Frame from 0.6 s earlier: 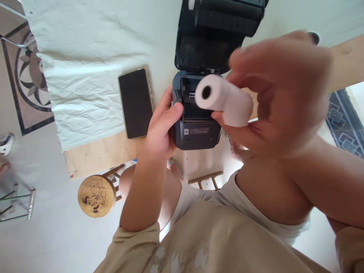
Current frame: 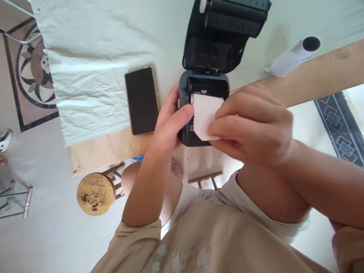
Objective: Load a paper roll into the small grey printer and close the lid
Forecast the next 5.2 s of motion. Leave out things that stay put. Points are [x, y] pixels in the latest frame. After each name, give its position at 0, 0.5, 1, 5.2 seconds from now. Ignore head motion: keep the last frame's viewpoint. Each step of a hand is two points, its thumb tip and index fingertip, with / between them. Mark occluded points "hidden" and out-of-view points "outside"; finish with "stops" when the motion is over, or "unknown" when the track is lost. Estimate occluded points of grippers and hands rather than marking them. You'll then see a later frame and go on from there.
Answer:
thick white paper roll: [207, 114] [211, 118] [208, 124] [248, 85]
left hand: [189, 104]/[197, 93] [209, 131]/[189, 68] [205, 130]/[187, 68] [190, 89]/[196, 92]
right hand: [212, 130]/[217, 132] [253, 68]/outside [219, 113]/[219, 93] [278, 81]/[290, 41]

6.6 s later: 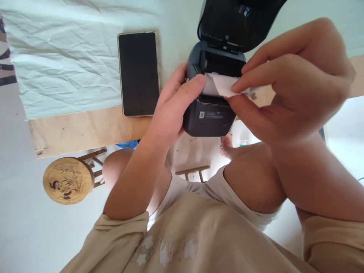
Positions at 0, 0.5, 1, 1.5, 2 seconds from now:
small grey printer: [213, 91] [218, 91] [222, 89] stops
thin paper roll with wide black core: [221, 85] [222, 96] [224, 118] [220, 122] [220, 126]
left hand: [205, 71]/[212, 69] [222, 98]/[207, 45] [213, 124]/[207, 47] [223, 86]/[219, 73] [223, 91]/[220, 75]

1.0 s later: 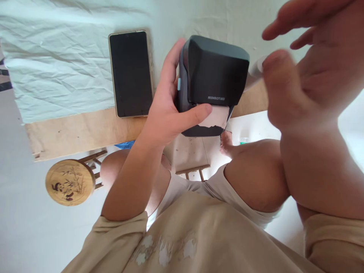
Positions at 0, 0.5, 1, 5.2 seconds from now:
thin paper roll with wide black core: [215, 116] [213, 118] [214, 121] [315, 54]
left hand: [204, 123]/[194, 45] [211, 84]/[207, 71] [211, 89]/[208, 73] [196, 65]/[205, 74]
right hand: [272, 61]/[260, 35] [220, 102]/[230, 51] unknown

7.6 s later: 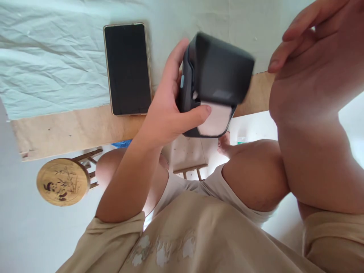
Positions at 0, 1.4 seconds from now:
small grey printer: [213, 87] [235, 101]
thick white paper roll: [215, 118] [225, 132]
left hand: [207, 110]/[192, 41] [255, 205]/[272, 132]
right hand: [332, 8]/[298, 1] [226, 111]/[228, 57]

